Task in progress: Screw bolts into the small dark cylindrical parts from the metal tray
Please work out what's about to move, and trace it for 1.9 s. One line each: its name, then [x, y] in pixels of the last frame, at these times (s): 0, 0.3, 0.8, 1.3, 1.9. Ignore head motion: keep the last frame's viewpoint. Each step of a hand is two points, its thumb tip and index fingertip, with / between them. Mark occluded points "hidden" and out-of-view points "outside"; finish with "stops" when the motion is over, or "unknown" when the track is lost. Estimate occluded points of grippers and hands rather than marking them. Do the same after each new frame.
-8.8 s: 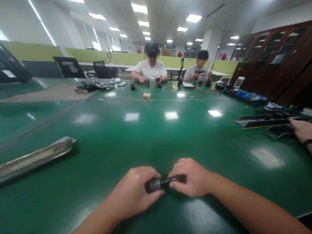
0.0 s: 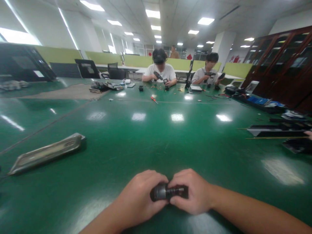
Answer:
left hand: [163, 198]/[168, 188] [164, 197]/[165, 192] stops
right hand: [171, 202]/[169, 196] [169, 201]/[168, 198] [169, 201]/[176, 201] [169, 200]/[178, 202] [172, 199]/[182, 200]

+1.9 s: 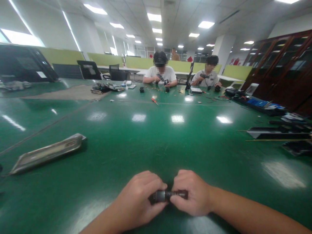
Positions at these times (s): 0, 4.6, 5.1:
right hand: [172, 200]/[182, 201] [167, 217]/[158, 196] [167, 221]/[158, 198]

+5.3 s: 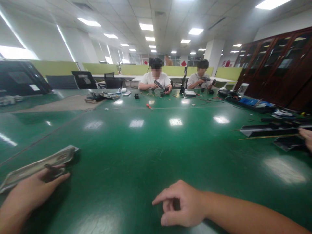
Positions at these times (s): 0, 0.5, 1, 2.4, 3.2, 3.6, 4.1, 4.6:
dark cylindrical part with bolt: hidden [104, 158] [155, 197] [154, 198] [153, 198] stops
right hand: [160, 231]/[152, 208] [164, 196]/[161, 182] [172, 177]/[173, 179] [162, 203]/[160, 199] [163, 201]/[162, 199] [162, 203]/[162, 200] [163, 200]/[164, 198] [163, 198]/[164, 197]

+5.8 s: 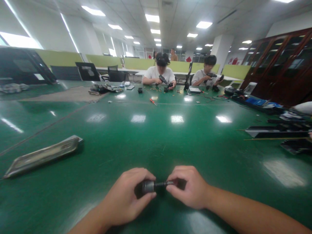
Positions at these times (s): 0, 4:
left hand: [152, 191]/[155, 184] [94, 153]/[90, 152]
right hand: [168, 189]/[168, 188] [162, 214]/[154, 198]

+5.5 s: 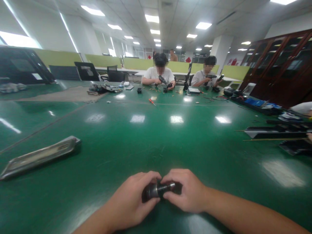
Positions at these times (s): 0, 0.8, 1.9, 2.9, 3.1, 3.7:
left hand: [153, 200]/[161, 185] [154, 205]/[163, 189] [153, 204]/[162, 188] [153, 200]/[158, 194] [152, 199]/[158, 192] [152, 198]/[158, 191]
right hand: [166, 197]/[162, 189] [165, 203]/[164, 197] [167, 201]/[167, 198] [168, 198]/[168, 196] stops

